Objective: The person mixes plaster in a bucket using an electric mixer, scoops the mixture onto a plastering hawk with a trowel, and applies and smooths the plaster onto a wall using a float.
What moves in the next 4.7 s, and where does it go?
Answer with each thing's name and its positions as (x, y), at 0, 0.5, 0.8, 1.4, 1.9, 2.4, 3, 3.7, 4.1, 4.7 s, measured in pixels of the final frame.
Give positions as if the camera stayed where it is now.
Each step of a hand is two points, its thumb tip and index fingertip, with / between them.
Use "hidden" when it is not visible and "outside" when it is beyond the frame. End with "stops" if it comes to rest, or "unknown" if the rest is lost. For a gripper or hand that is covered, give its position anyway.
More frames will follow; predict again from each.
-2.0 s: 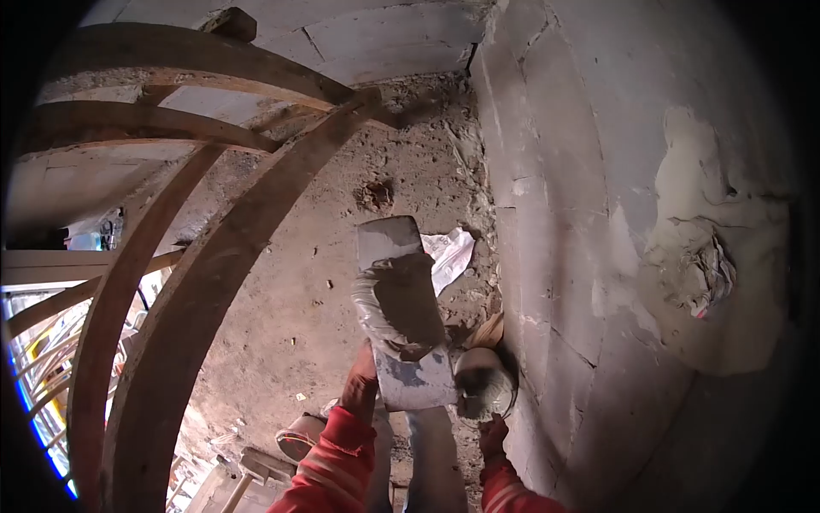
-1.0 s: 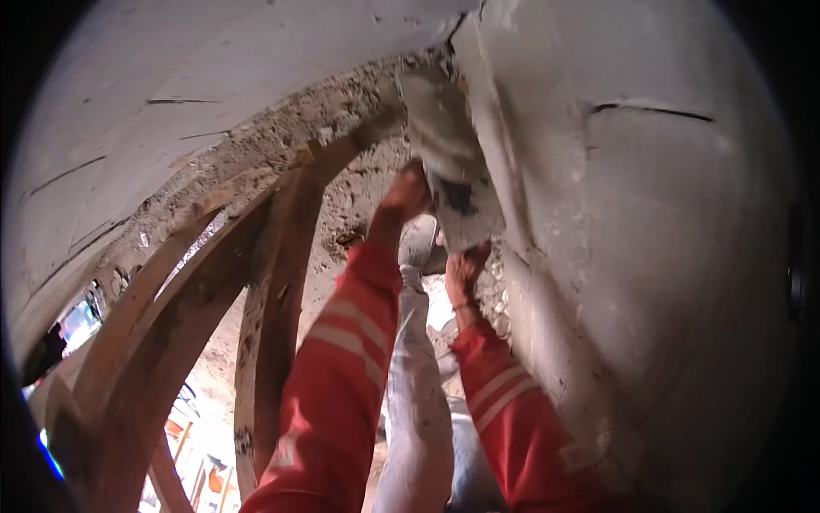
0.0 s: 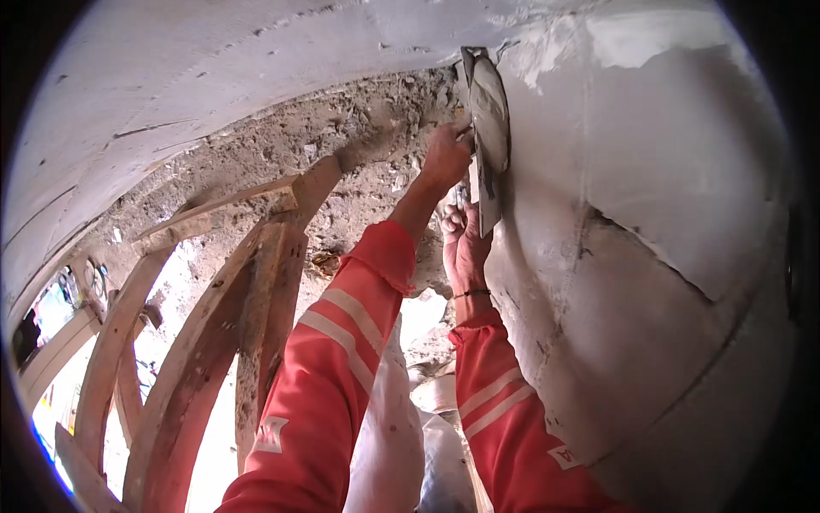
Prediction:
rectangular plastering float: (484, 141) (535, 150) (623, 191) hidden (469, 202) (477, 136) (538, 147) hidden hidden (526, 202)
left hand: (472, 133)/(478, 125) (535, 145)/(532, 118) (625, 173)/(606, 117) unknown
right hand: (467, 204)/(470, 201) (516, 249)/(523, 255) (574, 318)/(578, 318) unknown

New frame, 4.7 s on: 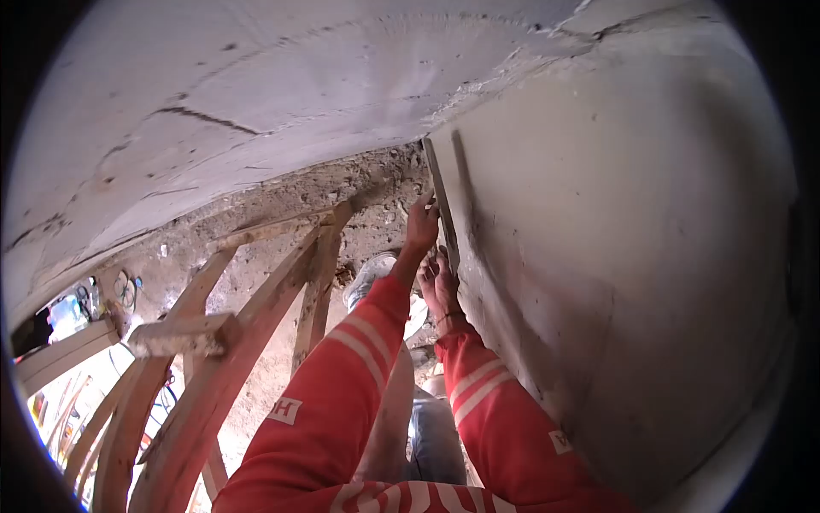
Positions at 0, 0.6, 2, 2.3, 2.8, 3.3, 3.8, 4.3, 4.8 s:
rectangular plastering float: (441, 205) (492, 189) (437, 222) (446, 190) (493, 185) (702, 235) hidden (681, 403) (543, 454)
left hand: (440, 203)/(440, 188) (493, 191)/(492, 165) (428, 217)/(433, 205) (446, 190)/(448, 180) (489, 192)/(486, 169) (716, 274)/(724, 206) unknown
right hand: (440, 252)/(437, 248) (478, 252)/(481, 245) (437, 266)/(432, 264) (444, 233)/(443, 230) (480, 252)/(482, 249) (614, 355)/(615, 342) outside/(652, 485) (595, 453)/(593, 433) outside/(470, 503)

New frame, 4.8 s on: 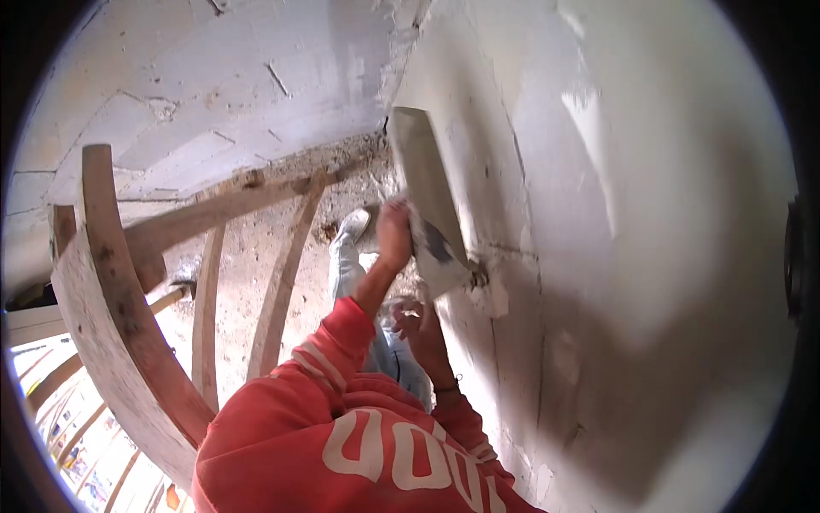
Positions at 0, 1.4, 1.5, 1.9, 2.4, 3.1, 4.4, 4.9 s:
rectangular plastering float: (429, 203) (345, 312) (345, 310) (339, 315) (333, 311) (344, 302) (332, 287) (369, 265)
bucket of plaster: hidden (412, 330) (408, 322) (390, 282) (363, 243) (351, 239) stops
wooden-handled trowel: hidden hidden hidden hidden (385, 260) (375, 258) (365, 272) (402, 277)
left hand: (403, 207)/(416, 198) (327, 311)/(337, 311) (327, 310)/(337, 309) (321, 316)/(331, 315) (318, 314)/(329, 312) (332, 305)/(341, 303) (320, 291)/(328, 289) (358, 280)/(360, 267)
right hand: (400, 316)/(403, 297) (426, 358)/(424, 360) (425, 353)/(425, 357) (395, 321)/(400, 322) (365, 277)/(366, 272) (383, 272)/(394, 256) (376, 290)/(377, 285) (391, 288)/(391, 276)

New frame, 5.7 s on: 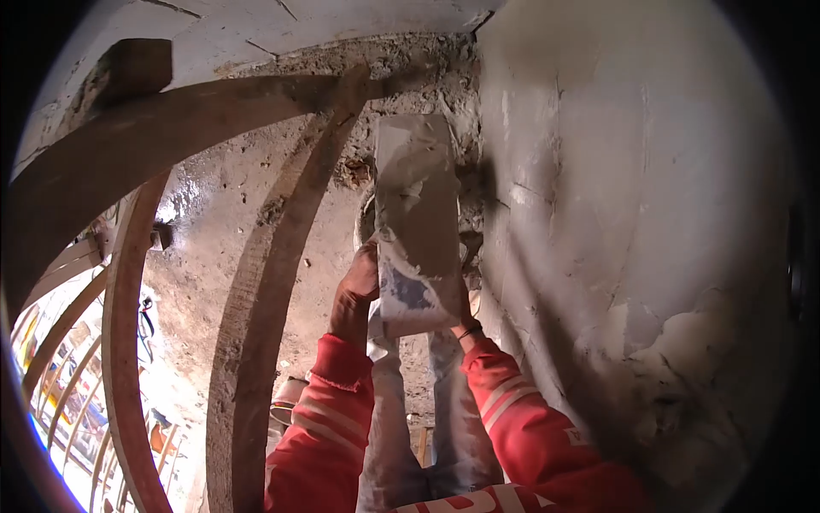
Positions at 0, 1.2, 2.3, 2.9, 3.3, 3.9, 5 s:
rectangular plastering float: (418, 224) (468, 91) (515, 84) (688, 130) (514, 104) (483, 87) (699, 99)
left hand: (386, 244)/(401, 228) (451, 74)/(464, 72) (510, 80)/(508, 73) (671, 133)/(661, 88) (516, 83)/(511, 69) (484, 83)/(484, 77) (716, 97)/(702, 63)
right hand: (436, 281)/(441, 262) (459, 124)/(463, 124) (497, 127)/(494, 124) (610, 242)/(591, 221) (511, 143)/(495, 138) (479, 115)/(475, 116) (657, 182)/(649, 174)

